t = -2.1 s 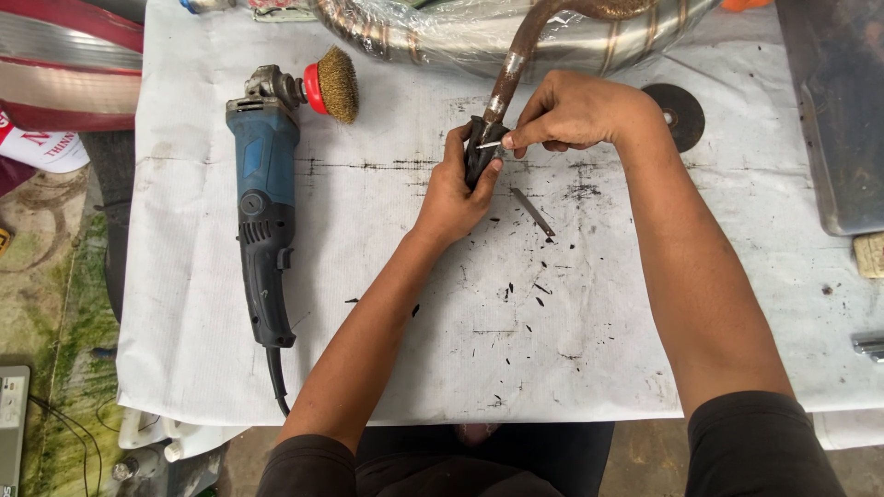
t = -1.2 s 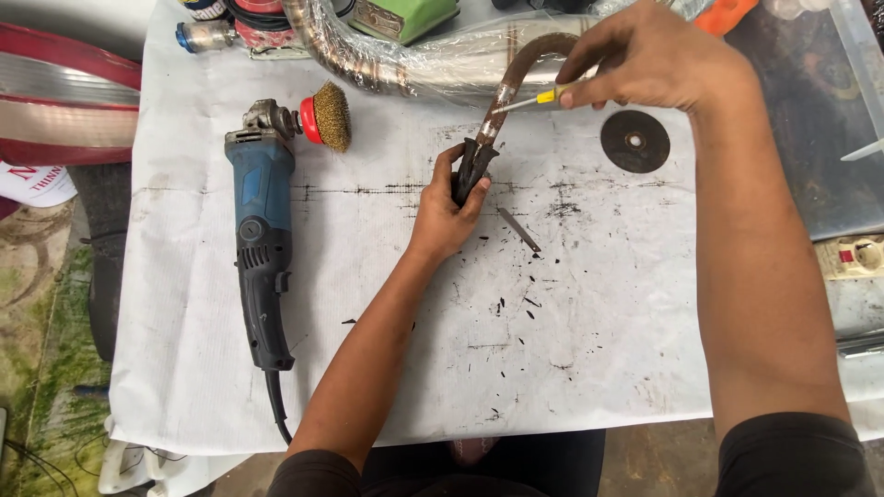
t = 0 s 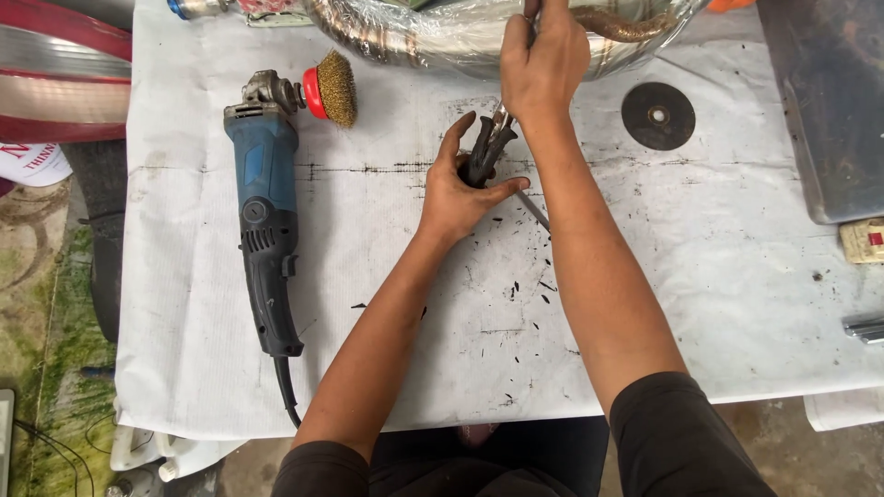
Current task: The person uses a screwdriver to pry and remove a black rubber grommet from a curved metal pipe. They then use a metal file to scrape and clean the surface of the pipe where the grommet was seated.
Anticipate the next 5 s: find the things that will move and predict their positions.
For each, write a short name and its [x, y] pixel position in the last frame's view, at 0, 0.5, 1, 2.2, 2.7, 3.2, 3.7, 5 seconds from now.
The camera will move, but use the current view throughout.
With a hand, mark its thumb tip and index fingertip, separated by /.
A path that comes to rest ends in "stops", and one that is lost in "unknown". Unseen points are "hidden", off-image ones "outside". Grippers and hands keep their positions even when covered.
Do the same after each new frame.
rusty curved metal handlebar with black rubber grip: [601, 25] [631, 38] [678, 120] [673, 141] [732, 102] [645, 123] [629, 121] [641, 124]
small screwdriver with yellow and clear handle: [529, 89] [528, 112] [570, 138] [556, 172] [557, 144] [531, 129] stops
left hand: [525, 181]/[475, 115] [472, 134]/[479, 116] [517, 150]/[522, 155] [489, 158]/[498, 151] [488, 152]/[488, 199] [479, 149]/[491, 185] [481, 152]/[461, 188] [486, 155]/[461, 191]
right hand: [529, 18]/[525, 20] [578, 42]/[584, 53] [598, 103]/[625, 103] [562, 187]/[572, 172] [568, 151]/[576, 136] [531, 139]/[559, 111] [525, 158]/[559, 134] [519, 155]/[556, 119]

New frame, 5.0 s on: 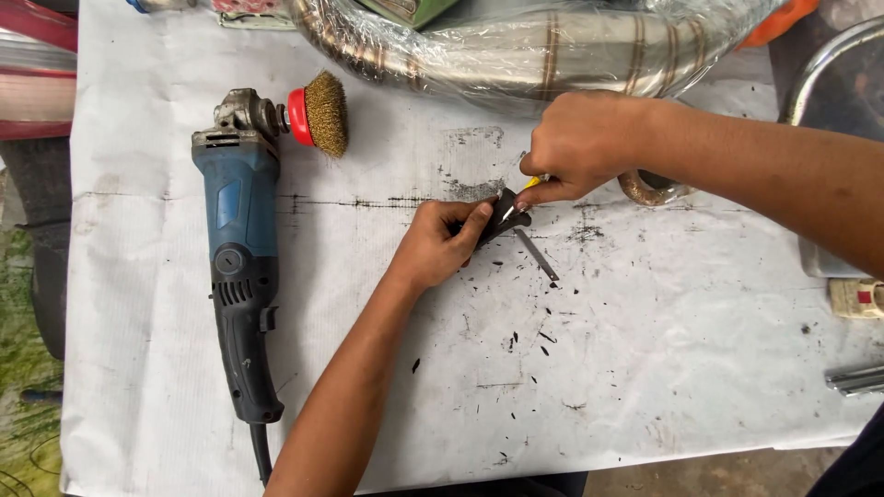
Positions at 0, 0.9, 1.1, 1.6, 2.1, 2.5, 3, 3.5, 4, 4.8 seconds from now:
rusty curved metal handlebar with black rubber grip: [660, 195] [700, 202] [669, 212] [786, 196] [707, 221] [691, 223] [774, 189] [687, 217] [687, 223] [715, 222]
small screwdriver with yellow and clear handle: [532, 182] [599, 300] [606, 268] [640, 324] [687, 402] [711, 404] [622, 296] [663, 437] [670, 461] [691, 433]
left hand: [489, 206]/[460, 244] [487, 217]/[503, 209] [487, 215]/[505, 224] [482, 215]/[484, 256] [492, 219]/[499, 208] [490, 221]/[501, 218] [480, 208]/[472, 265] [485, 213]/[491, 216] [477, 202]/[480, 242] [519, 226]/[518, 194]
right hand: [523, 205]/[564, 168] [545, 231]/[585, 243] [531, 213]/[568, 175] [523, 229]/[563, 194] [531, 237]/[580, 238] [535, 252]/[570, 264] [511, 226]/[556, 197] [527, 264]/[571, 272] [521, 277]/[544, 306] [523, 262]/[524, 303]

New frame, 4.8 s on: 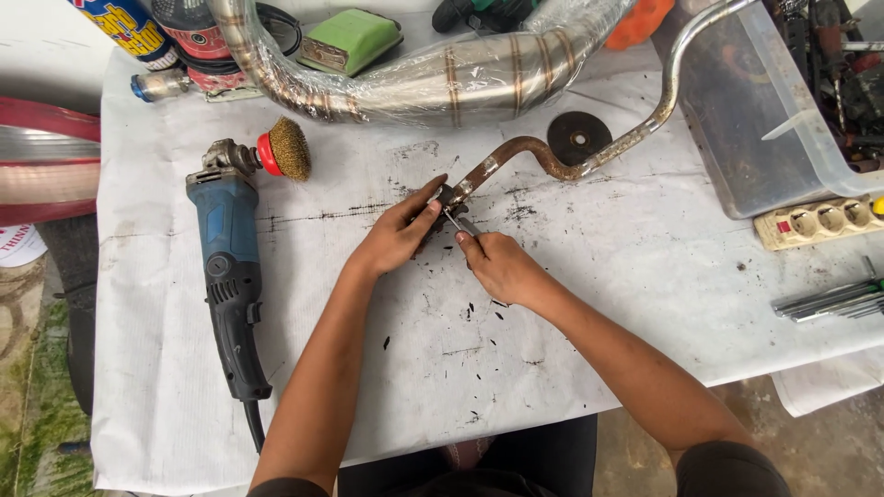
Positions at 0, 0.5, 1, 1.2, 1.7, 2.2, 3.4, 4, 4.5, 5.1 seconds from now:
rusty curved metal handlebar with black rubber grip: [591, 166] [595, 171] [580, 160] [563, 162] [579, 159] [553, 141] [552, 166] [555, 166] [546, 148] [595, 178]
small screwdriver with yellow and clear handle: [463, 231] [538, 240] [581, 213] stops
left hand: [440, 196]/[444, 179] [475, 229]/[463, 213] [439, 221]/[446, 192] [421, 223]/[420, 192] [430, 234]/[420, 209] [402, 241]/[389, 217] [442, 218]/[410, 243] [446, 237]/[409, 247] [387, 267]/[378, 230] [453, 272]/[450, 281]
right hand: [463, 236]/[475, 273] [530, 261]/[543, 262] [480, 204]/[469, 171] [468, 184]/[467, 178] [479, 189]/[474, 153] [574, 139]/[585, 130] [585, 160]/[596, 147] [581, 162]/[588, 148] [579, 151]/[576, 114] [502, 270]/[504, 238]

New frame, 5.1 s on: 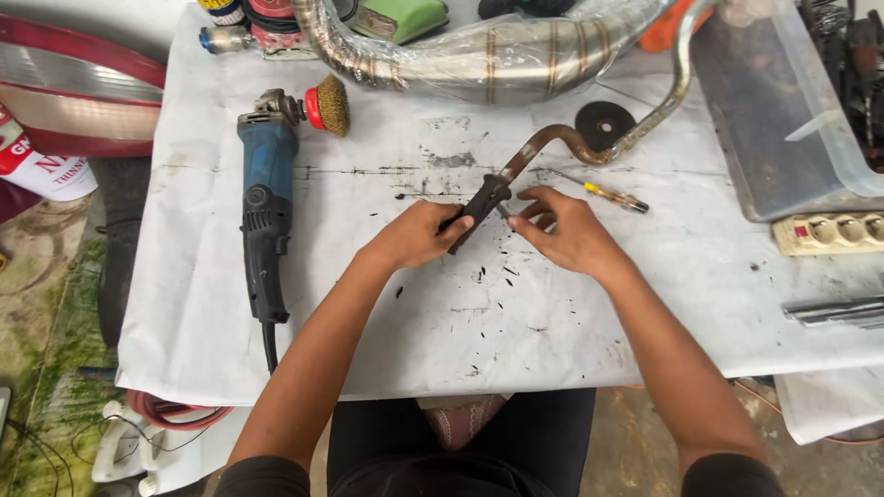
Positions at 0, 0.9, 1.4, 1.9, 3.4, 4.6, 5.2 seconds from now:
thin flat metal blade: [504, 213] [504, 213] [504, 213] [504, 213] [502, 208] [499, 266] [505, 251]
left hand: [470, 222]/[465, 235] [449, 205]/[459, 199] [480, 213]/[479, 183] [499, 233]/[502, 218] [446, 189]/[450, 182] [482, 255]/[480, 250] [431, 216]/[429, 183]
right hand: [516, 224]/[521, 198] [555, 184]/[523, 187] [556, 197]/[513, 176] [558, 204]/[493, 187] [511, 220]/[516, 210] [505, 262]/[486, 266] [504, 241]/[500, 214]

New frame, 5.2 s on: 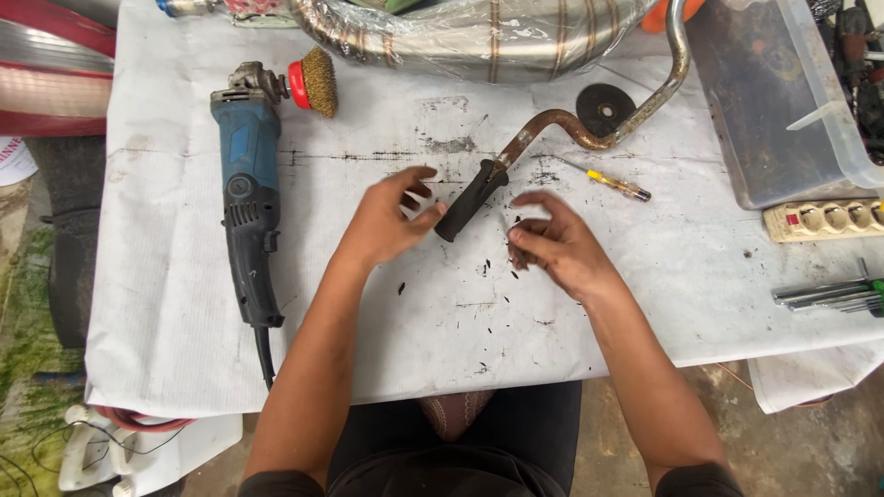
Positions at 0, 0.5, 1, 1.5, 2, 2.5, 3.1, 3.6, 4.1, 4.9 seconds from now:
rusty curved metal handlebar with black rubber grip: [615, 137] [615, 137] [615, 137] [619, 140] [621, 144] [621, 144] [649, 138] [658, 135] [648, 133] [636, 137]
thin flat metal blade: [517, 248] [505, 224] [486, 220] [488, 227] [492, 222] [437, 239] [541, 225] [549, 221] [548, 218] [544, 226]
left hand: [439, 212]/[435, 175] [472, 242]/[468, 207] [455, 188]/[460, 170] [494, 147]/[494, 170] [463, 166]/[469, 160] [449, 261]/[454, 220] [514, 269]/[509, 224] [569, 179]/[574, 152] [556, 166]/[553, 173] [558, 170]/[540, 175]
right hand: [515, 237]/[510, 208] [517, 234]/[516, 230] [487, 223]/[485, 203] [488, 226]/[486, 216] [499, 233]/[495, 230] [480, 241]/[473, 232] [544, 225]/[551, 204] [550, 226]/[551, 215] [543, 224]/[545, 215] [544, 240]/[533, 233]

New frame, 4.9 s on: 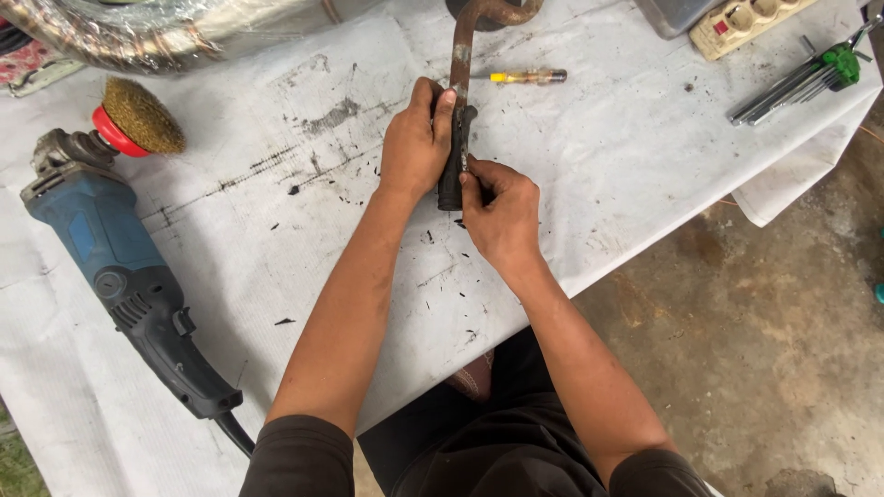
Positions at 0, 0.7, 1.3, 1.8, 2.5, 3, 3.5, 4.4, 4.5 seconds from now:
rusty curved metal handlebar with black rubber grip: [518, 14] [464, 47] [462, 63] [460, 77] [460, 70] [455, 63] [459, 59] stops
right hand: [471, 178]/[457, 176] [468, 175]/[459, 167] [468, 185]/[456, 187] [470, 167]/[457, 167] [471, 178]/[457, 169] [468, 166]/[466, 184] [470, 177]/[457, 187] [469, 172]/[462, 153] [470, 170]/[459, 152]

